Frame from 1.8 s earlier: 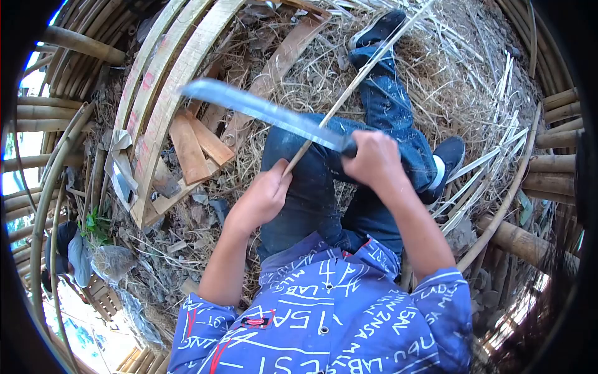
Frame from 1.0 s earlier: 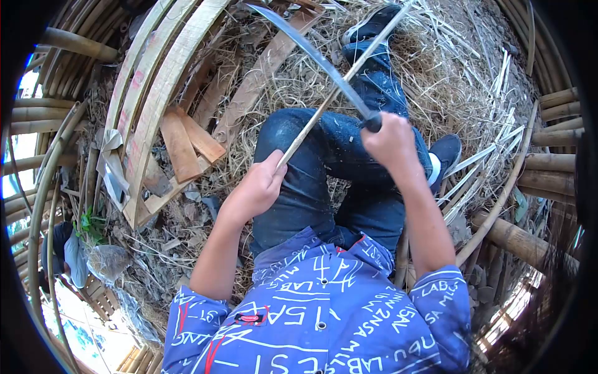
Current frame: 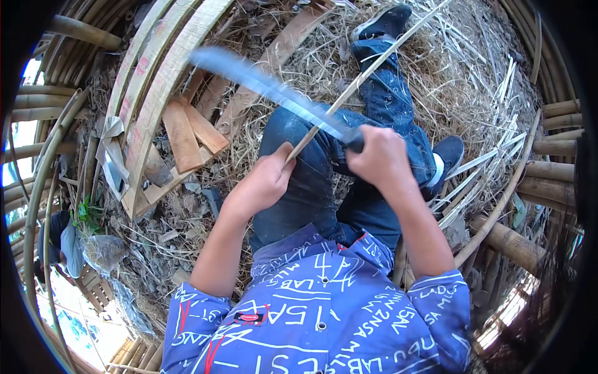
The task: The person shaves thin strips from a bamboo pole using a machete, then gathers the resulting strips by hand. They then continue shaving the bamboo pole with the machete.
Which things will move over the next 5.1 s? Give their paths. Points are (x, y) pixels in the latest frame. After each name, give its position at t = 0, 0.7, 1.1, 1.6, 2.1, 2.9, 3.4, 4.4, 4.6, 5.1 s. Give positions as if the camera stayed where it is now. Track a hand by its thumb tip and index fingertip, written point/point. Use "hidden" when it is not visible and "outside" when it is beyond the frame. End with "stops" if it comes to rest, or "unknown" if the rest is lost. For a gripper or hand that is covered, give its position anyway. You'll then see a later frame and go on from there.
machete with black handle: (292, 99) (346, 73) (344, 75) (353, 71) (348, 68) (319, 86) (334, 76) (343, 71) (324, 93) (351, 79)
long thin bamboo strip: (358, 81) (362, 86) (367, 87) (367, 89) (370, 85) (364, 92) (366, 90) (369, 84) (371, 95) (377, 88)
left hand: (293, 157)/(289, 158) (293, 161)/(287, 160) (292, 166)/(288, 163) (296, 162)/(292, 159) (300, 158)/(292, 161) (303, 153)/(294, 156) (296, 161)/(294, 165) (295, 164)/(294, 165) (292, 171)/(291, 171) (298, 165)/(297, 166)
right hand: (353, 142)/(361, 138) (388, 119)/(393, 119) (379, 129)/(383, 127) (384, 124)/(390, 126) (381, 123)/(387, 124) (370, 131)/(376, 131) (378, 126)/(383, 123) (385, 119)/(393, 117) (384, 130)/(392, 123) (398, 116)/(405, 112)

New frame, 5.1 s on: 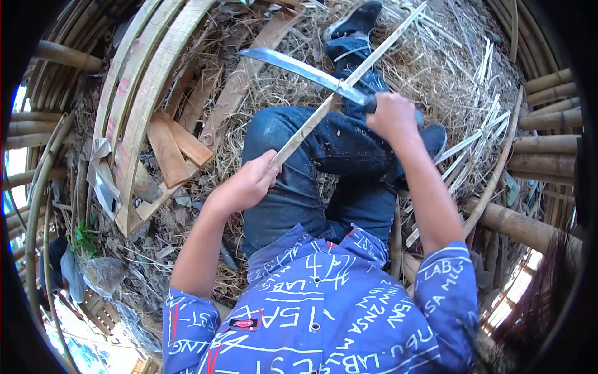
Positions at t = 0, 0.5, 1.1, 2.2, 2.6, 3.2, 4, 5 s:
machete with black handle: (323, 79) (337, 71) (350, 68) (381, 55) (330, 102) (398, 78) (456, 77) (497, 109)
long thin bamboo strip: (348, 84) (343, 84) (360, 81) (373, 79) (381, 79) (393, 82) (404, 94) (393, 104)
left hand: (278, 167)/(278, 169) (272, 168)/(273, 169) (274, 169)/(271, 170) (270, 181)/(273, 182) (269, 184)/(271, 185) (262, 203)/(265, 204) (251, 216)/(255, 216) (201, 216)/(208, 208)
right hand: (373, 109)/(380, 104) (382, 110)/(387, 105) (395, 110)/(403, 104) (431, 95)/(435, 90) (397, 120)/(399, 111) (453, 123)/(456, 118) (486, 126)/(490, 122) (509, 153)/(514, 149)

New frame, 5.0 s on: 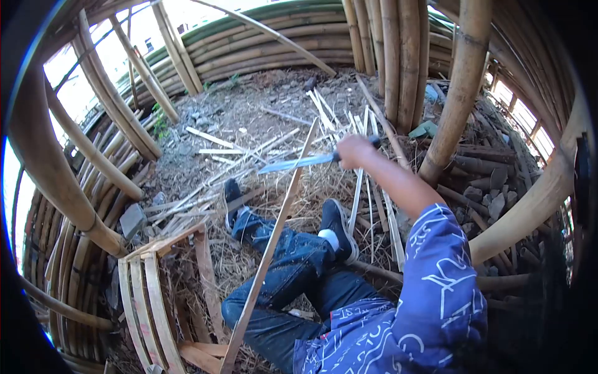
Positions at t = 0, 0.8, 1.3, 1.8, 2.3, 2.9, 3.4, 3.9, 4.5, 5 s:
machete with black handle: (310, 161) (271, 236) (272, 269) (264, 300) (265, 243) (280, 208) (293, 204) (315, 183) (330, 164) (306, 171)
long thin bamboo strip: (275, 237) (261, 261) (264, 267) (265, 270) (266, 270) (271, 272) (273, 267) (268, 278) (272, 281) (251, 250)
left hand: (235, 371)/(238, 367) outside outside outside outside outside outside outside outside outside
right hand: (347, 161)/(349, 151) (318, 228)/(317, 220) (313, 251)/(312, 244) (307, 279)/(304, 271) (311, 237)/(311, 229) (321, 207)/(322, 202) (333, 208)/(334, 201) (353, 185)/(354, 180) (357, 177)/(360, 173) (336, 211)/(341, 214)

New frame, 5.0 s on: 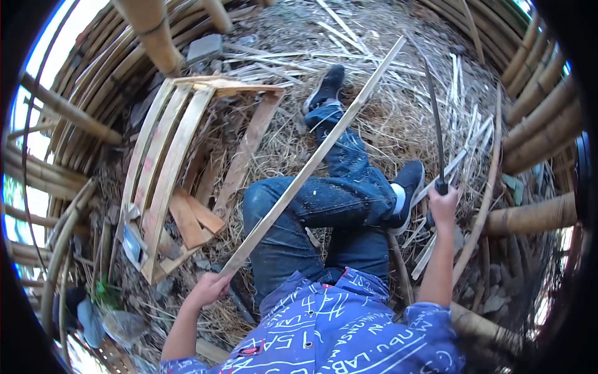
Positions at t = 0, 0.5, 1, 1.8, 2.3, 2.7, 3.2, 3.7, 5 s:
machete with black handle: (437, 126) (335, 170) (306, 164) (314, 156) (255, 187) (259, 196) (306, 153) (291, 151) (267, 177)
long thin bamboo strip: (323, 150) (317, 132) (310, 137) (288, 137) (294, 136) (296, 143) (300, 146) (310, 146) (295, 138)
left hand: (227, 276)/(224, 290) (262, 235)/(262, 249) (273, 251)/(264, 249) (271, 242)/(262, 247) (276, 244)/(264, 249) (277, 250)/(269, 248) (279, 254)/(270, 244) (278, 257)/(271, 247) (270, 241)/(264, 233)
right hand: (431, 186)/(432, 192) (345, 209)/(354, 213) (317, 215)/(321, 217) (326, 241)/(334, 237) (300, 219)/(307, 213) (314, 208)/(321, 200) (352, 176)/(360, 170) (340, 177)/(348, 174) (330, 178)/(337, 170)

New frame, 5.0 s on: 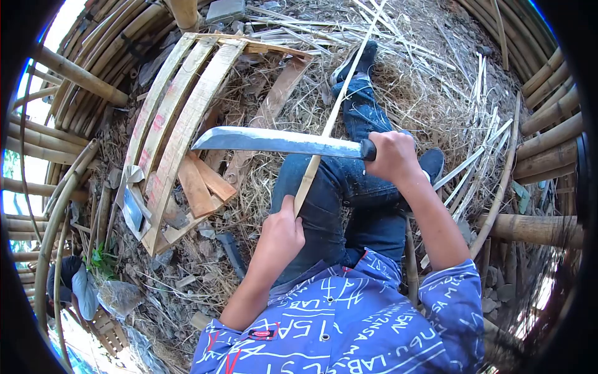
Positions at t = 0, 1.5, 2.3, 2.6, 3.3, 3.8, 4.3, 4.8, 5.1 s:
machete with black handle: (299, 143) (296, 148) (315, 109) (290, 161) (338, 74) (297, 137) (302, 113) (318, 103) (287, 161)
long thin bamboo strip: (338, 105) (341, 108) (336, 104) (335, 107) (342, 99) (333, 109) (326, 98) (343, 99) (340, 105)
left hand: (298, 214)/(292, 205) (314, 221)/(304, 208) (309, 204)/(298, 207) (305, 199)/(298, 200) (303, 195)/(295, 197) (302, 197)/(297, 200) (301, 190)/(296, 195) (301, 192)/(300, 200) (303, 194)/(304, 198)
right hand: (367, 153)/(376, 145) (361, 164)/(368, 153) (376, 157)/(377, 151) (355, 174)/(363, 166) (384, 120)/(387, 116) (360, 158)/(366, 149) (365, 127)/(370, 119) (364, 146)/(364, 143) (351, 177)/(356, 170)

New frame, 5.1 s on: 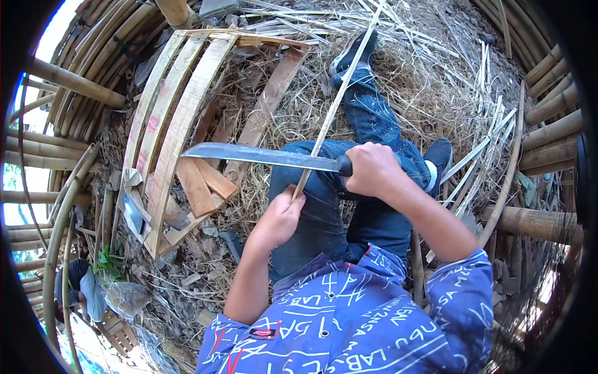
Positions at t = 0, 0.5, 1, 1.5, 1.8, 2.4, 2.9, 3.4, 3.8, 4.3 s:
machete with black handle: (285, 159) (362, 87) (298, 147) (332, 83) (345, 81) (316, 110) (354, 82) (290, 153) (319, 104) (333, 92)
long thin bamboo strip: (338, 97) (354, 106) (358, 97) (348, 92) (350, 89) (345, 99) (346, 95) (337, 102) (335, 97) (349, 93)
left hand: (302, 192)/(304, 196) (308, 206)/(301, 209) (315, 196)/(307, 200) (312, 194)/(302, 197) (307, 192)/(301, 195) (308, 189)/(306, 195) (308, 192)/(301, 195) (311, 189)/(303, 194) (313, 185)/(305, 190) (305, 191)/(302, 196)
right hand: (352, 173)/(358, 165) (408, 129)/(415, 125) (363, 169)/(367, 163) (376, 122)/(382, 120) (377, 130)/(382, 127) (369, 144)/(375, 138) (395, 120)/(401, 118) (352, 174)/(357, 168) (373, 128)/(379, 123) (380, 136)/(382, 134)

